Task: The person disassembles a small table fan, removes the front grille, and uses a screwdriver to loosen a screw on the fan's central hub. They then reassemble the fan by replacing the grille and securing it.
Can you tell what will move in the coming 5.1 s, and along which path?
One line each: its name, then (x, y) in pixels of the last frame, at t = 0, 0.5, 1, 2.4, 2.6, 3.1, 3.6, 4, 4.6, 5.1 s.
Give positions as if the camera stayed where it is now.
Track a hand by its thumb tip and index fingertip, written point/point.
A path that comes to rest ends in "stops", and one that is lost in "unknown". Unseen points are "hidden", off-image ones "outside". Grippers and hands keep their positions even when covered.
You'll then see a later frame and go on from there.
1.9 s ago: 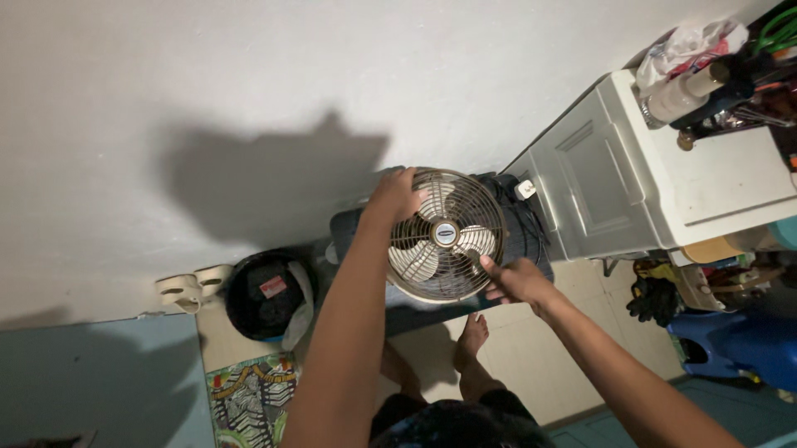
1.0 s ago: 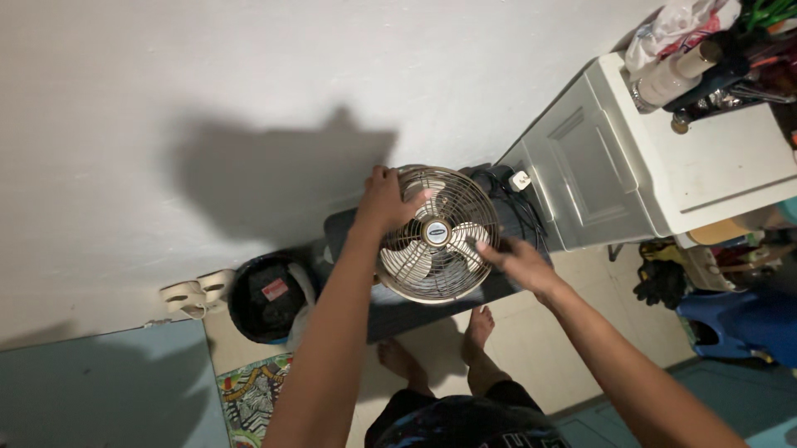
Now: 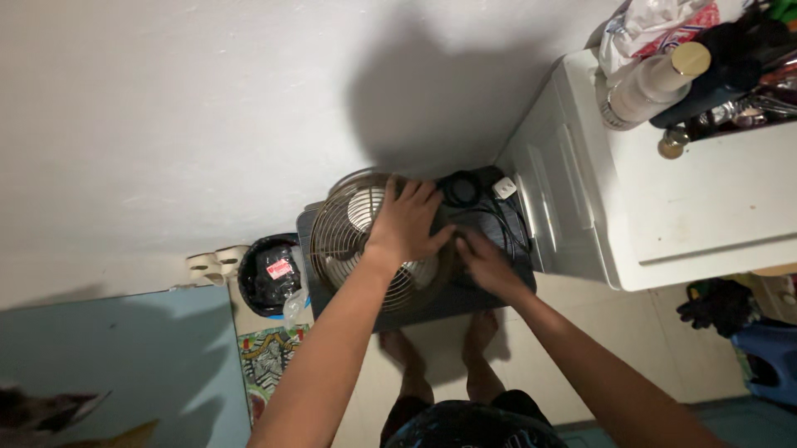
small bronze metal table fan: (380, 244) (376, 244) (379, 253) (386, 263) (384, 266) (397, 276) (395, 219) (480, 122) outside (530, 14)
left hand: (450, 229)/(435, 191) (447, 232)/(433, 198) (333, 231)/(291, 222) (371, 303)/(314, 262) (361, 312)/(304, 259) (352, 319)/(326, 255) (325, 261)/(309, 196) (323, 155)/(332, 104) outside (320, 10)/outside
right hand: (461, 242)/(461, 234) (456, 244)/(452, 242) (458, 240)/(444, 243) (433, 304)/(454, 232) (441, 313)/(459, 223) (443, 309)/(462, 246) (460, 256)/(498, 190) (624, 149)/(613, 141) outside outside

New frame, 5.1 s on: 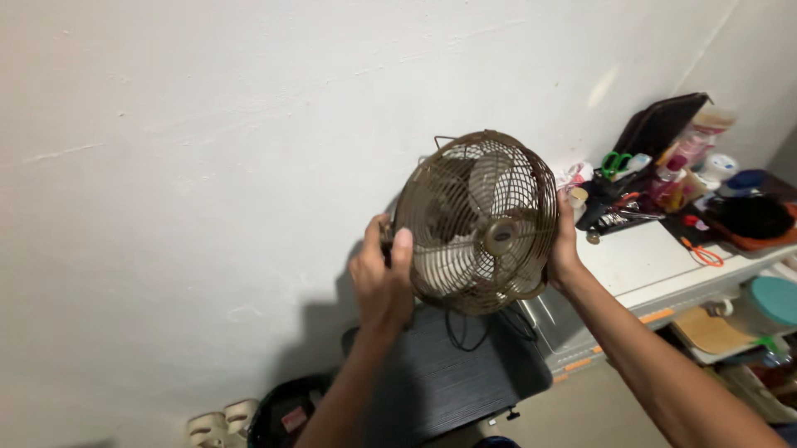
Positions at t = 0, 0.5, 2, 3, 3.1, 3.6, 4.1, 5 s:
small bronze metal table fan: (476, 224) (463, 230) (417, 386) (408, 380) (410, 379) (404, 374) (408, 374) (456, 405)
left hand: (407, 234)/(391, 218) (391, 241)/(385, 224) (362, 383)/(370, 371) (363, 370)/(361, 374) (366, 367)/(362, 372) (417, 410)/(387, 345) (421, 412)/(395, 344) (396, 383)/(385, 393)
right hand: (567, 194)/(515, 209) (549, 197)/(499, 212) (480, 348)/(467, 355) (459, 335)/(460, 345) (463, 335)/(459, 341) (440, 349)/(448, 331) (454, 349)/(463, 333) (511, 357)/(525, 365)

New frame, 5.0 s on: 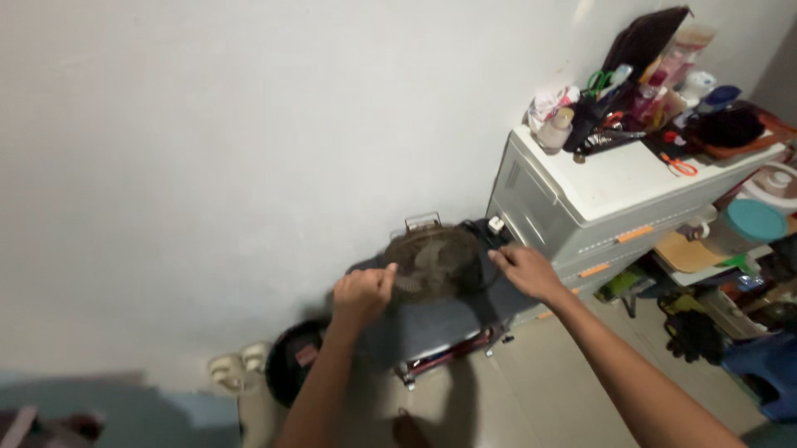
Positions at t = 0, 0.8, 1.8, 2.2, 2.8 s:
left hand: (392, 278)/(383, 287) (413, 300)/(410, 292) (359, 247)/(350, 294) (336, 251)/(343, 291) (343, 254)/(349, 294)
right hand: (489, 254)/(502, 262) (500, 281)/(496, 262) (579, 247)/(584, 299) (595, 235)/(584, 286) (588, 236)/(583, 284)

